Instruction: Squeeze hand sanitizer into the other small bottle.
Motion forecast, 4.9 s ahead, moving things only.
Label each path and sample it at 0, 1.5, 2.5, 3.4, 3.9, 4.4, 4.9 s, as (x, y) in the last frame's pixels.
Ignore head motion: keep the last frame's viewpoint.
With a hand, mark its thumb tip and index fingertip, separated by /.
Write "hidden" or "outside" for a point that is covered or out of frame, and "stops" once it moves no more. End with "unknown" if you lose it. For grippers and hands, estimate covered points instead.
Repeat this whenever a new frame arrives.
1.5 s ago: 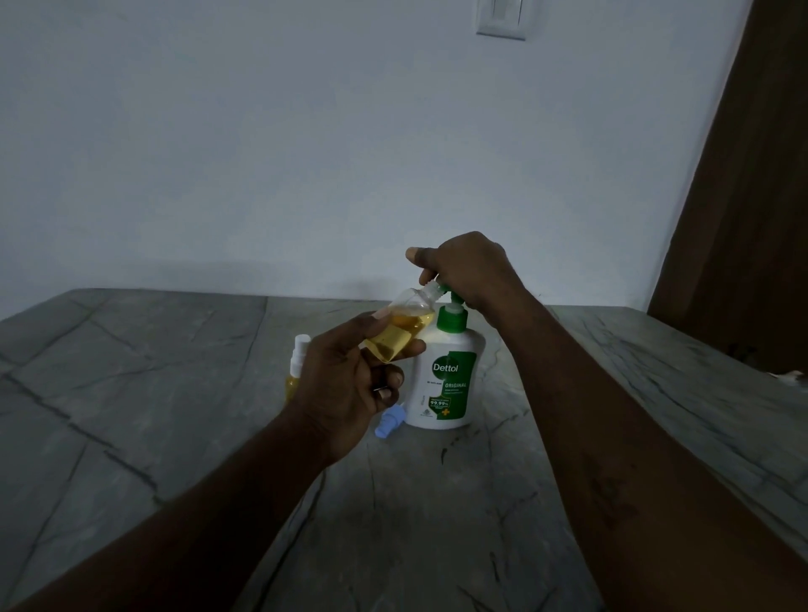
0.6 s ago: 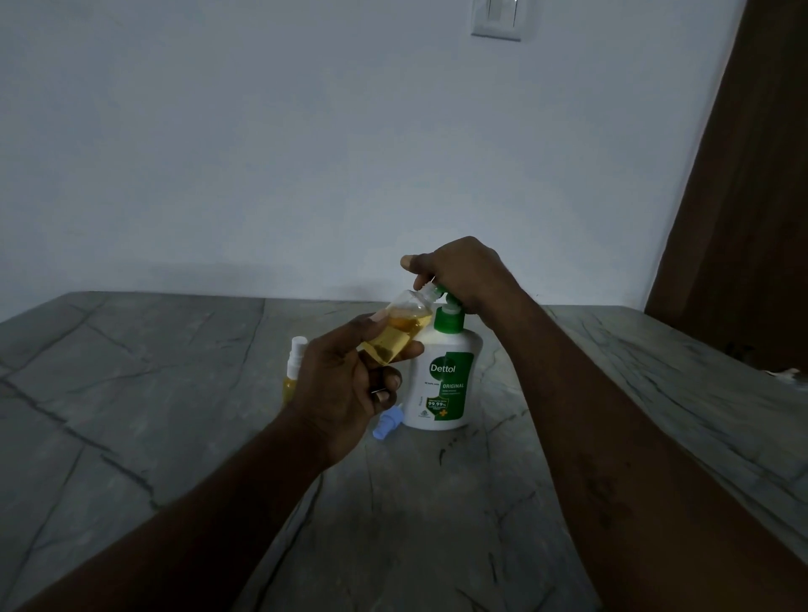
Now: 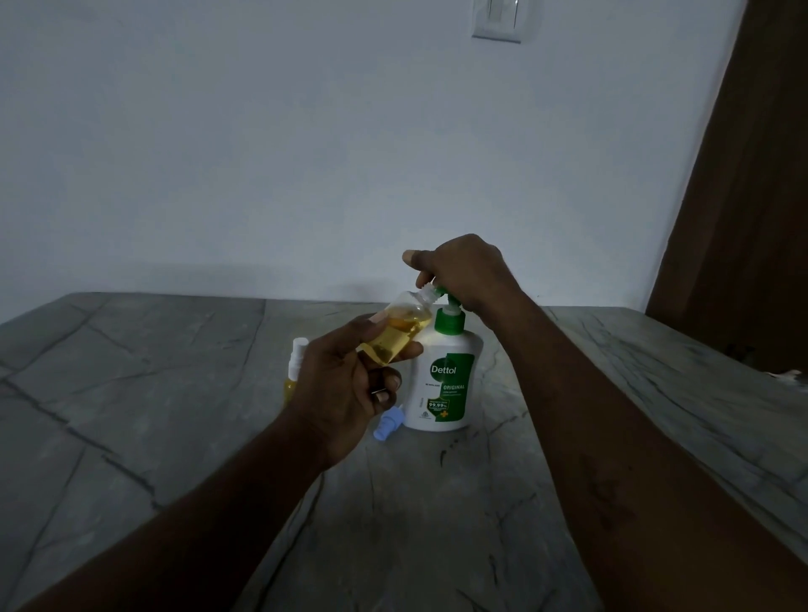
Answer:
right hand: (408, 250)/(421, 282) (408, 256)/(421, 283) (404, 263)/(418, 291) (409, 248)/(422, 280) (408, 256)/(420, 286) (398, 268)/(418, 292) (406, 256)/(421, 283)

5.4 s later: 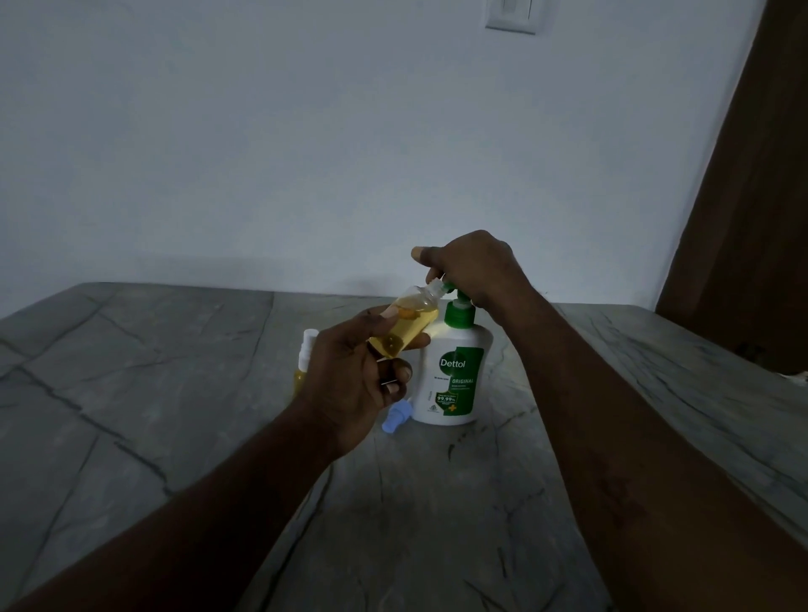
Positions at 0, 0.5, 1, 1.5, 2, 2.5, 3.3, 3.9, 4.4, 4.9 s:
right hand: (416, 248)/(430, 278) (411, 262)/(428, 286) (419, 246)/(430, 276) (416, 243)/(430, 276) (413, 257)/(428, 283) (411, 264)/(429, 282) (410, 264)/(428, 285) (409, 264)/(428, 281) (416, 249)/(429, 276) (416, 252)/(429, 280)

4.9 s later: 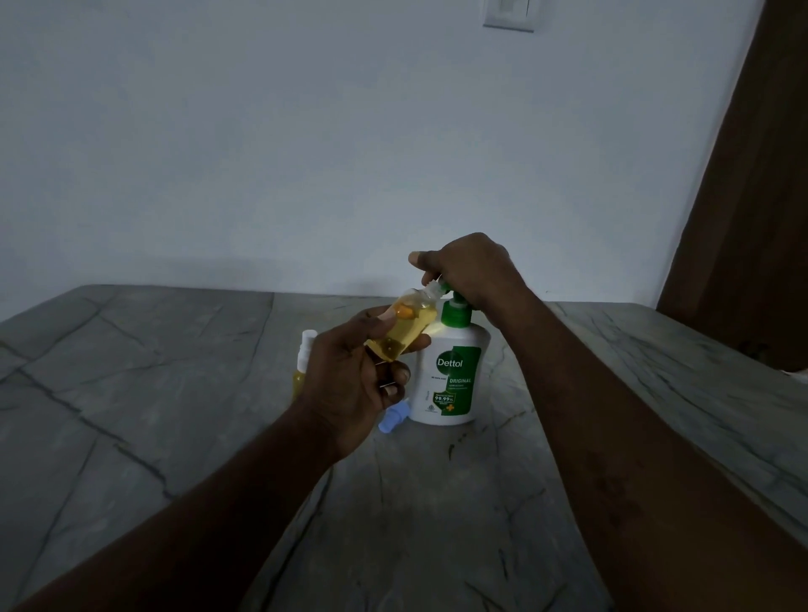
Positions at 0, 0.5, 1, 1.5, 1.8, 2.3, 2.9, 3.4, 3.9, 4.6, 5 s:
left hand: (392, 325)/(419, 314) (409, 333)/(414, 299) (416, 325)/(407, 306) (428, 331)/(408, 307) (422, 330)/(403, 308) (420, 331)/(403, 308) stops

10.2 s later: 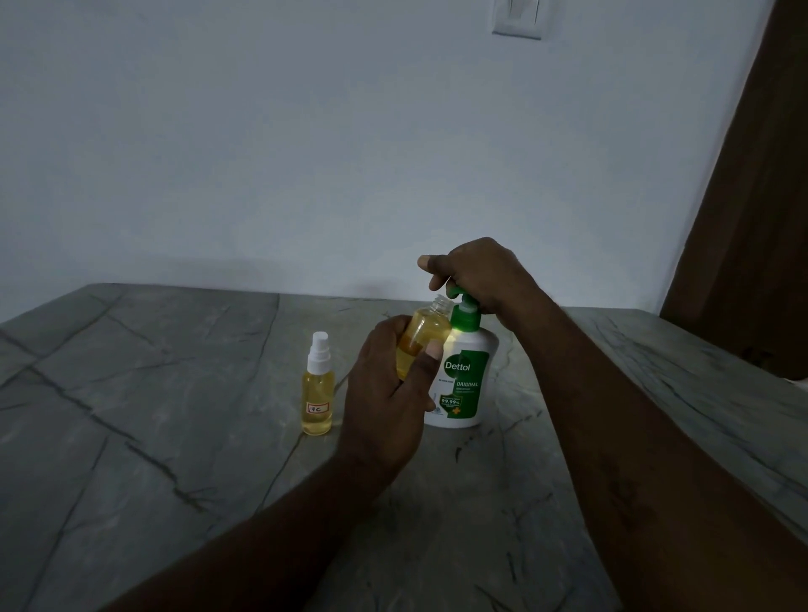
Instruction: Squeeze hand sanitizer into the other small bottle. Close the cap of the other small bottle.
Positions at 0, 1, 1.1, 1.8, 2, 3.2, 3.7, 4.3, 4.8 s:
small clear bottle of yellow liquid (blue-cap bottle): (422, 339) (423, 339) (422, 340) (423, 339) (422, 340) (414, 343) (409, 342) (400, 375) (374, 404)
left hand: (429, 340)/(419, 324) (430, 338)/(418, 320) (430, 337)/(419, 321) (430, 338)/(418, 322) (429, 338)/(418, 322) (433, 344)/(405, 327) (419, 344)/(414, 317) (418, 377)/(388, 353) (393, 403)/(363, 378)
right hand: (422, 258)/(434, 287) (418, 255)/(434, 285) (416, 258)/(432, 287) (419, 256)/(433, 283) (411, 264)/(427, 289) (461, 191)/(443, 258) (503, 254)/(479, 301) (449, 382)/(478, 340) (467, 358)/(515, 333)

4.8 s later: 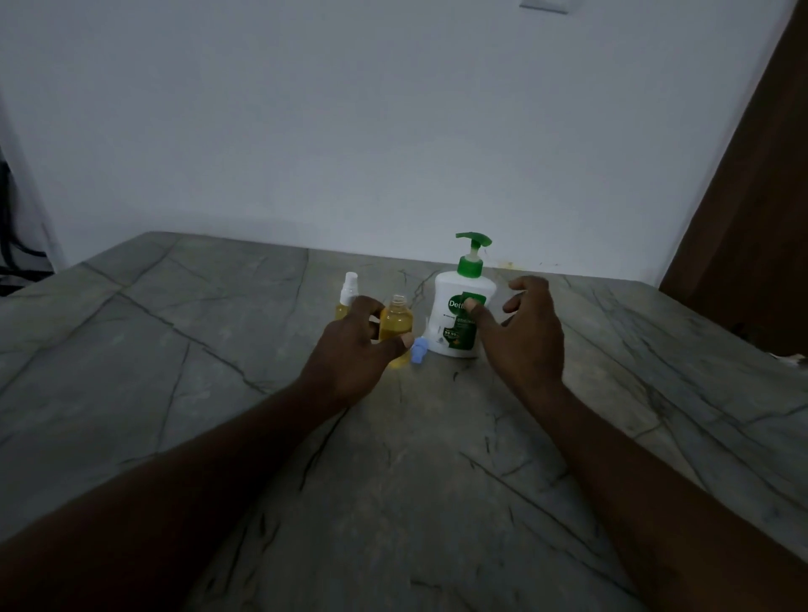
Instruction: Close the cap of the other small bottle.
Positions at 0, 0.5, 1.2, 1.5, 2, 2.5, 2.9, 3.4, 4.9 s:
small clear bottle of yellow liquid (blue-cap bottle): (395, 331) (396, 341) (397, 346) (397, 348) (396, 348) (408, 354) (413, 359) (409, 358) (405, 353)
blue spray cap with dip tube: (419, 350) (420, 349) (425, 351) (430, 329) (477, 290) (443, 305) (419, 316) (417, 316) (411, 312)
left hand: (409, 331)/(387, 312) (409, 344)/(387, 322) (412, 357)/(391, 320) (413, 356)/(391, 320) (416, 357)/(392, 323) (424, 366)/(409, 325) (427, 368)/(415, 327) (425, 370)/(411, 333) (421, 358)/(403, 325)
right hand: (470, 303)/(511, 285) (411, 362)/(413, 331) (418, 356)/(421, 332) (440, 332)/(440, 322) (497, 280)/(485, 289) (457, 288)/(455, 289) (431, 314)/(433, 292) (420, 329)/(419, 303) (450, 320)/(443, 306)

